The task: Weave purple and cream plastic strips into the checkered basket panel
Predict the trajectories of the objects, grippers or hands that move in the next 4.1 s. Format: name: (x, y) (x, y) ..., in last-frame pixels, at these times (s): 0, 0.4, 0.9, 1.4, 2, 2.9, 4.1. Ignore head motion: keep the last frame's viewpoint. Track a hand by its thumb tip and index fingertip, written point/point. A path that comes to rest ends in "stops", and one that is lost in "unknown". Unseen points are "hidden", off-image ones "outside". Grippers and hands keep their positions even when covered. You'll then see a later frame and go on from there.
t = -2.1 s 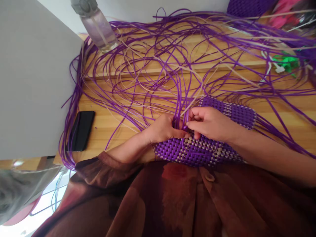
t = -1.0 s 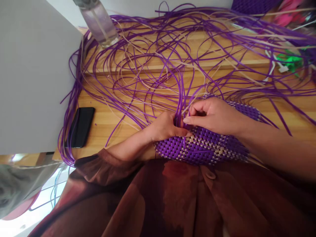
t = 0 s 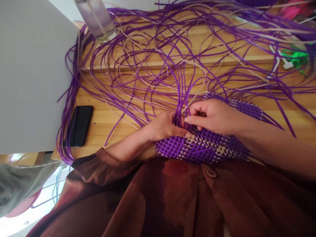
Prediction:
purple plastic weaving strip: (189, 111) (192, 112) (199, 113) (198, 112) (204, 115) (199, 100) hidden
right hand: (184, 119)/(193, 122) (188, 126)/(189, 123) (189, 126)/(189, 123) (189, 125)/(191, 128) (185, 122)/(183, 124) (181, 119)/(187, 120) unknown

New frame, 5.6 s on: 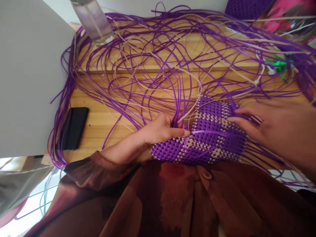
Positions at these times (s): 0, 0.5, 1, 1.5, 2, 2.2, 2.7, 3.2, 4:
purple plastic weaving strip: (227, 132) (196, 129) (195, 130) (198, 131) (205, 132) (200, 138) (199, 138) (189, 131) (197, 131)
left hand: (192, 133)/(183, 136) (190, 140)/(181, 137) (187, 138)/(186, 135) (186, 139)/(184, 137) (187, 137)/(185, 137) (189, 136)/(184, 135) (187, 133)/(179, 133) (188, 134)/(182, 134) (191, 135)/(181, 134)
right hand: (231, 121)/(234, 125) (193, 126)/(191, 129) (196, 127)/(191, 128) (197, 131)/(193, 129) (209, 137)/(204, 135) (200, 142)/(198, 136) (228, 151)/(205, 144) (192, 126)/(194, 132) (206, 129)/(202, 125)

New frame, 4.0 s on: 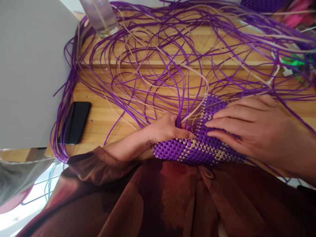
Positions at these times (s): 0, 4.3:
purple plastic weaving strip: (202, 133) (179, 114)
left hand: (196, 137)/(186, 135) (192, 136)/(189, 128)
right hand: (213, 131)/(208, 127) (176, 110)/(189, 110)

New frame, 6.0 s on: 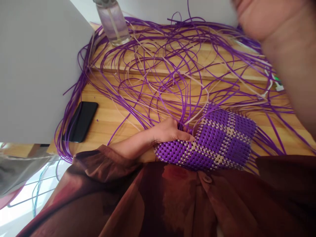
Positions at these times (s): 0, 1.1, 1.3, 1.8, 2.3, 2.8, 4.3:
purple plastic weaving strip: (183, 109) (161, 95) (159, 93) (191, 141) (191, 142) (192, 135) (195, 150)
left hand: (196, 140)/(186, 139) (191, 133)/(187, 129) (192, 135)/(188, 129) (190, 137)/(187, 134) (187, 140)/(185, 136) (194, 136)/(191, 132) (189, 142)/(185, 140)

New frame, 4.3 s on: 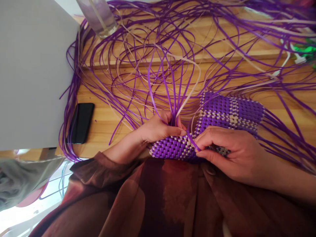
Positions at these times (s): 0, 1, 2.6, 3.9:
purple and cream checkered woven panel: (210, 126) (213, 127) (214, 140) (232, 133)
purple plastic weaving strip: (194, 144) (195, 145) (152, 102) (172, 98)
left hand: (188, 135)/(183, 134) (194, 137)/(188, 136) (178, 147)/(179, 134) (194, 133)/(181, 121)
right hand: (200, 155)/(200, 155) (193, 136)/(195, 142) (213, 100)/(209, 97) (211, 163)/(207, 134)

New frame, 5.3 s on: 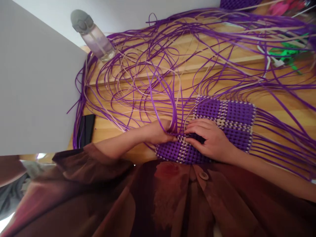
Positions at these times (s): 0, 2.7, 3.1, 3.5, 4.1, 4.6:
purple plastic weaving strip: (155, 107) hidden (149, 115) stops
right hand: (188, 139)/(185, 134) (194, 154)/(187, 146) (193, 156)/(187, 148) (196, 151)/(191, 149) (197, 147)/(193, 146) (195, 145)/(192, 146)

